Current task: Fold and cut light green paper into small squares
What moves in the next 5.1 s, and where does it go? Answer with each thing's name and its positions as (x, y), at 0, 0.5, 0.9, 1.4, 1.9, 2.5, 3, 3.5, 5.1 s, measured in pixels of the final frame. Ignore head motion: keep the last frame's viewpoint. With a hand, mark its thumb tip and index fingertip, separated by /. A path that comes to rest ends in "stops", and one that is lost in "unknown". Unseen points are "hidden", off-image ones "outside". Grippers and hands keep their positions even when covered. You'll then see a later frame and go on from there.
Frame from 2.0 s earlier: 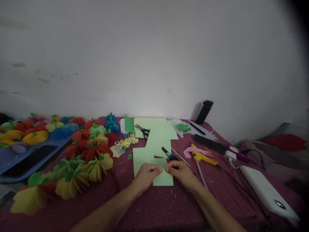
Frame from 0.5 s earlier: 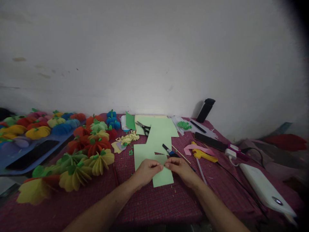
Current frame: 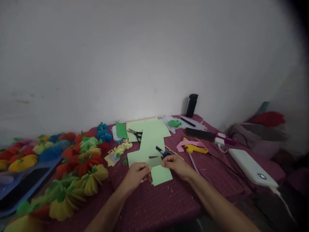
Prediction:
light green folded paper: (161, 173) (160, 179) (158, 176) (161, 175) (160, 185) (153, 216) (132, 183) (115, 184) (115, 183)
red pencil: (113, 190) (113, 190) (113, 190) (113, 190) (113, 190) (113, 190) (119, 202) (122, 217) (173, 141)
left hand: (151, 167)/(150, 176) (160, 169)/(158, 175) (156, 168)/(153, 174) (156, 167)/(154, 177) (158, 176)/(151, 186) (148, 204)/(150, 208) (111, 205)/(120, 198) (108, 224)/(119, 211) (103, 176)/(106, 165)
right hand: (162, 164)/(163, 167) (159, 168)/(159, 171) (162, 163)/(162, 167) (161, 167)/(164, 168) (159, 173)/(162, 176) (158, 198)/(162, 200) (142, 177)/(144, 178) (122, 184)/(118, 181) (169, 134)/(170, 133)

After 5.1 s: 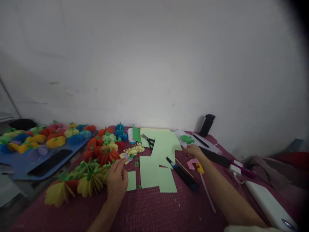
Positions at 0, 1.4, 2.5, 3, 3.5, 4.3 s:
light green folded paper: (167, 180) (167, 180) (166, 179) (167, 166) (149, 150) (156, 156)
light green rectangular paper sheet: (150, 172) (147, 177) (148, 173) (152, 179) stops
red pencil: (186, 155) hidden hidden (195, 151) stops
left hand: (123, 168)/(127, 159) (141, 204)/(140, 180) (150, 198)/(151, 180) (158, 154)/(158, 164) (150, 159)/(150, 155) (152, 156)/(153, 156)
right hand: (183, 147)/(184, 147) (146, 162)/(144, 163) (173, 191)/(170, 194) (177, 172)/(174, 173) (159, 157)/(163, 147) (165, 153)/(164, 155)

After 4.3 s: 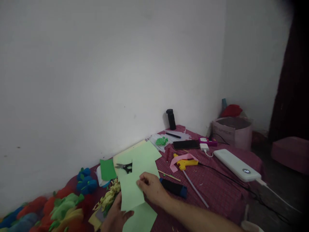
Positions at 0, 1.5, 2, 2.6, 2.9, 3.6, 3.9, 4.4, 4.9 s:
light green folded paper: (132, 191) (130, 204) (124, 203) (125, 203) (125, 207) (125, 208) (125, 210) (127, 210) (131, 211)
left hand: (125, 198)/(130, 193) (120, 203)/(125, 201) (122, 197)/(118, 187) (124, 197)/(119, 187) (127, 198)/(126, 193) (126, 199)/(128, 197) (129, 200)/(129, 198) (127, 200)/(130, 203) (131, 200)/(134, 204)
right hand: (139, 182)/(140, 185) (138, 185)/(136, 189) (133, 192)/(138, 202) (133, 196)/(141, 202) (133, 200)/(142, 205) (133, 202)/(142, 206) (134, 203)/(143, 207) (134, 204)/(142, 207) (132, 199)/(136, 201)

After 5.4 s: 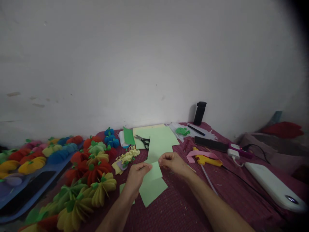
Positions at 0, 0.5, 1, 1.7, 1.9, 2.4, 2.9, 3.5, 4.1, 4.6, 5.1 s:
light green folded paper: (153, 171) (156, 170) (158, 163) (155, 160) (154, 161) (152, 172) (155, 173) (156, 173) (158, 173) (162, 162) (154, 163)
left hand: (152, 165)/(153, 170) (153, 165)/(155, 169) (155, 165)/(157, 170) (152, 163)/(154, 167) (153, 163)/(154, 165) (153, 165)/(155, 170) (153, 165)/(156, 169) (154, 166)/(155, 174) (155, 167)/(156, 175) (149, 161)/(152, 162) (151, 163)/(154, 165)
right hand: (159, 161)/(160, 165) (157, 160)/(159, 165) (162, 155)/(164, 159) (161, 158)/(165, 166) (160, 159)/(165, 167) (157, 169)/(162, 175) (156, 167)/(160, 170) (160, 159)/(163, 167) (158, 162)/(159, 165) (165, 154)/(167, 158) (160, 160)/(165, 167)

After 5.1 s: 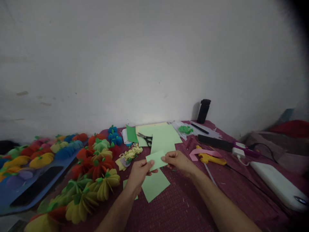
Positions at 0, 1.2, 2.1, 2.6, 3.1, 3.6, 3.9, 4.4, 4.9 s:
light green folded paper: (156, 160) (158, 171) (159, 173) (161, 169) (162, 171) (149, 175) (144, 190) (141, 205) (144, 199)
left hand: (154, 160)/(156, 163) (157, 163)/(158, 167) (160, 166)/(159, 168) (154, 163)/(153, 168) (154, 164)/(155, 169) (144, 165)/(143, 171) (138, 178)/(138, 185) (137, 189)/(134, 197) (145, 183)/(139, 192)
right hand: (162, 158)/(167, 165) (159, 162)/(161, 166) (159, 164)/(158, 166) (165, 158)/(164, 162) (160, 164)/(161, 168) (158, 171)/(160, 174) (156, 182)/(156, 184) (144, 192)/(148, 198) (145, 190)/(151, 194)

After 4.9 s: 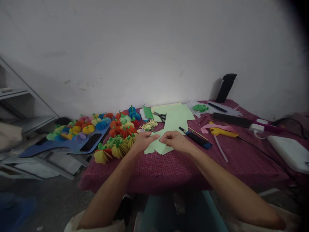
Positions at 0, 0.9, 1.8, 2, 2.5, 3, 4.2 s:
light green folded paper: (159, 145) (152, 143) (149, 147) stops
left hand: (159, 136)/(156, 142) (140, 143)/(140, 137) (149, 155)/(148, 149) (148, 153)/(148, 150) (147, 152)/(147, 148) (147, 151)/(148, 147) (158, 163)/(156, 150)
right hand: (160, 140)/(164, 144) (157, 143)/(159, 146) (154, 150)/(155, 154) (153, 150)/(155, 155) (156, 148)/(157, 154) (156, 147)/(154, 148) (172, 133)/(167, 128)

